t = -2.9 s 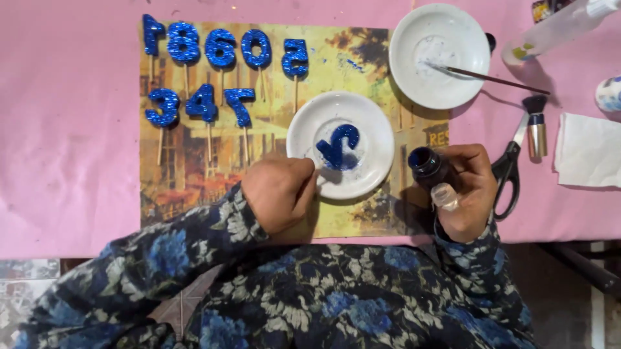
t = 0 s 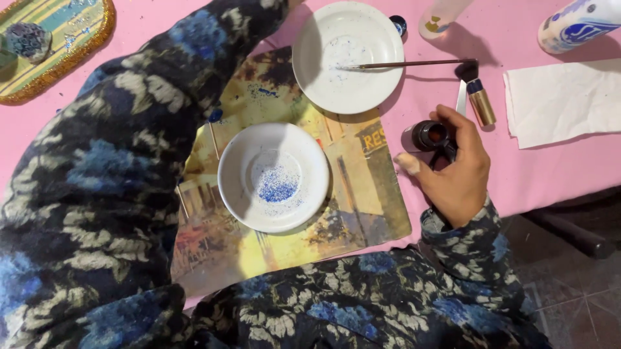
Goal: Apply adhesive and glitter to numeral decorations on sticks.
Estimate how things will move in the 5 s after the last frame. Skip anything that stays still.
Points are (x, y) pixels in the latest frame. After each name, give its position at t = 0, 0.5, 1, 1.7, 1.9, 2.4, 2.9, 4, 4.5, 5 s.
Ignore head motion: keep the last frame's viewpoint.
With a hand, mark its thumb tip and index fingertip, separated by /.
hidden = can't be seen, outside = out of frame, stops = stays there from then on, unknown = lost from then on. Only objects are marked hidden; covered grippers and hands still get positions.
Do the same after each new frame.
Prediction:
numeral 9 on a stick: hidden (255, 196) (256, 159) (263, 162) (260, 160) (265, 159) (273, 162) (278, 170) stops
small brown glitter bottle: (425, 137) (407, 155) stops
thin brown paintbrush: (408, 64) (408, 64) (393, 69) (391, 69) (397, 64) (403, 65) (394, 154) (346, 192) (354, 187) (355, 188)
right hand: (398, 158)/(442, 110) (445, 92)/(436, 82) (404, 59)/(408, 55) (395, 54)/(390, 64) (397, 57)/(399, 57) (418, 52)/(416, 56) (493, 201)/(477, 133) (348, 212)/(348, 197) (355, 210)/(355, 192) (358, 210)/(357, 195)

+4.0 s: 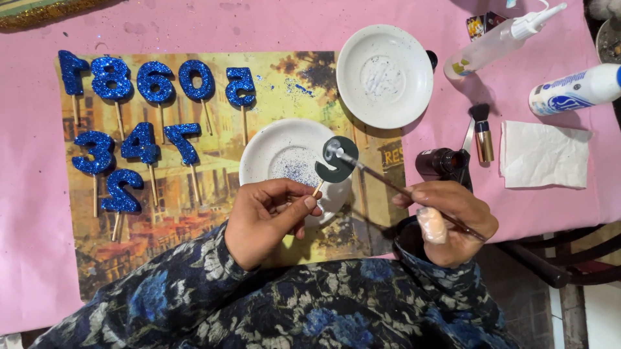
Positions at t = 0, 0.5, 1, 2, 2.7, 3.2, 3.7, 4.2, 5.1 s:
thin brown paintbrush: (408, 194) (419, 190) (422, 192) (415, 213) (455, 104) (456, 93) (471, 162) (436, 195) (432, 200)
right hand: (418, 216)/(412, 200) (428, 216)/(422, 196) (433, 217)/(426, 200) (427, 247)/(422, 227) (460, 100)/(453, 99) (472, 89)/(462, 82) (512, 151)/(495, 157) (444, 219)/(450, 191) (444, 229)/(452, 196)

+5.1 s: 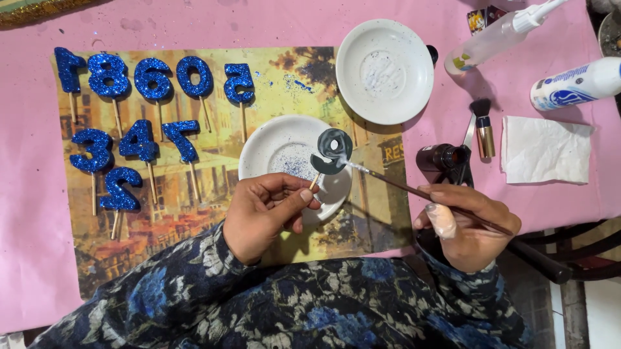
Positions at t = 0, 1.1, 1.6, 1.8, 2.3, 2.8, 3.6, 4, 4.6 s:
thin brown paintbrush: (425, 197) (404, 194) (396, 193) (399, 199) (402, 200) (411, 204) (411, 195) (423, 188) (431, 184)
right hand: (437, 225)/(445, 193) (408, 207)/(410, 193) (399, 211)/(400, 199) (404, 221)/(404, 209) (393, 216)/(396, 204) (422, 221)/(420, 209) (420, 205)/(421, 194) (433, 202)/(433, 192) (438, 197)/(437, 185)

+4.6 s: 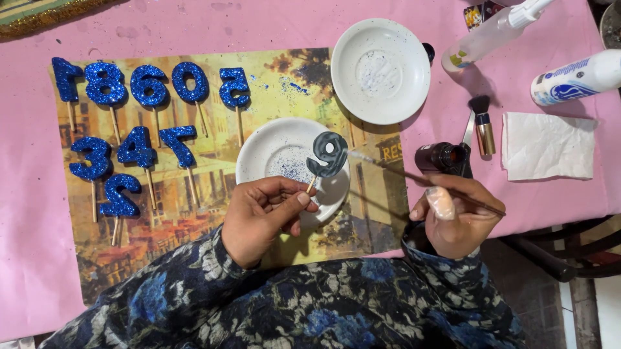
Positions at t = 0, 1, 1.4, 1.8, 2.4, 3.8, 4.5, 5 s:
numeral 9 on a stick: (328, 154) (329, 157) (329, 157) (331, 158) (321, 142) (312, 164) (316, 179) (317, 184)
small brown glitter bottle: (438, 157) (438, 157) (438, 157) (438, 157) (438, 157) (438, 157) (380, 181) (359, 173)
thin brown paintbrush: (426, 182) (423, 174) (427, 188) (425, 175) (499, 192) (424, 82) stops
left hand: (307, 197)/(312, 192) (308, 199)/(312, 192) (309, 198)/(312, 192) (310, 199)/(314, 194) (303, 187)/(308, 182) (296, 216)/(302, 208) (299, 226)/(304, 225) (298, 231)/(302, 230)
right hand: (434, 196)/(434, 184) (430, 183)/(430, 175) (436, 193)/(434, 186) (433, 184)/(431, 175) (566, 216)/(508, 186) (490, 150)/(499, 120) (378, 192)/(385, 159) (361, 176)/(356, 152)

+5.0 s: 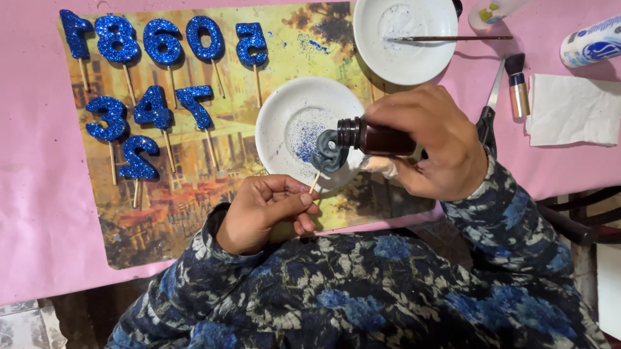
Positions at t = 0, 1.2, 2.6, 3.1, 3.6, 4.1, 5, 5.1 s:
small brown glitter bottle: (378, 137) (376, 143) (391, 157) (392, 159) (394, 154) (393, 155) (390, 141) (388, 139)
right hand: (380, 141)/(377, 113) (369, 171)/(365, 119) (383, 175)/(387, 132) (382, 175)/(389, 132) (391, 152)/(388, 131) (387, 174)/(390, 129) (383, 167)/(388, 116) (383, 166)/(389, 108)

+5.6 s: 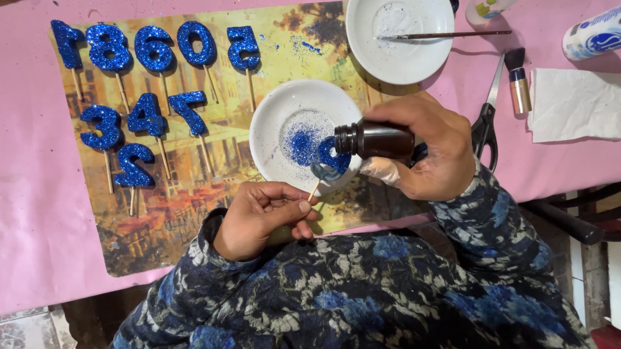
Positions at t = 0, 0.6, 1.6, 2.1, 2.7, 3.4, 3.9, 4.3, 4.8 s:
small brown glitter bottle: (376, 140) (376, 138) (383, 168) (380, 164) (371, 168) (362, 166) stops
right hand: (372, 154)/(374, 112) (369, 164)/(375, 109) (379, 191)/(379, 140) (378, 187)/(384, 132) (368, 194)/(366, 138) (359, 188)/(356, 135) (357, 193)/(357, 140) (356, 186)/(352, 137) (361, 189)/(362, 127)

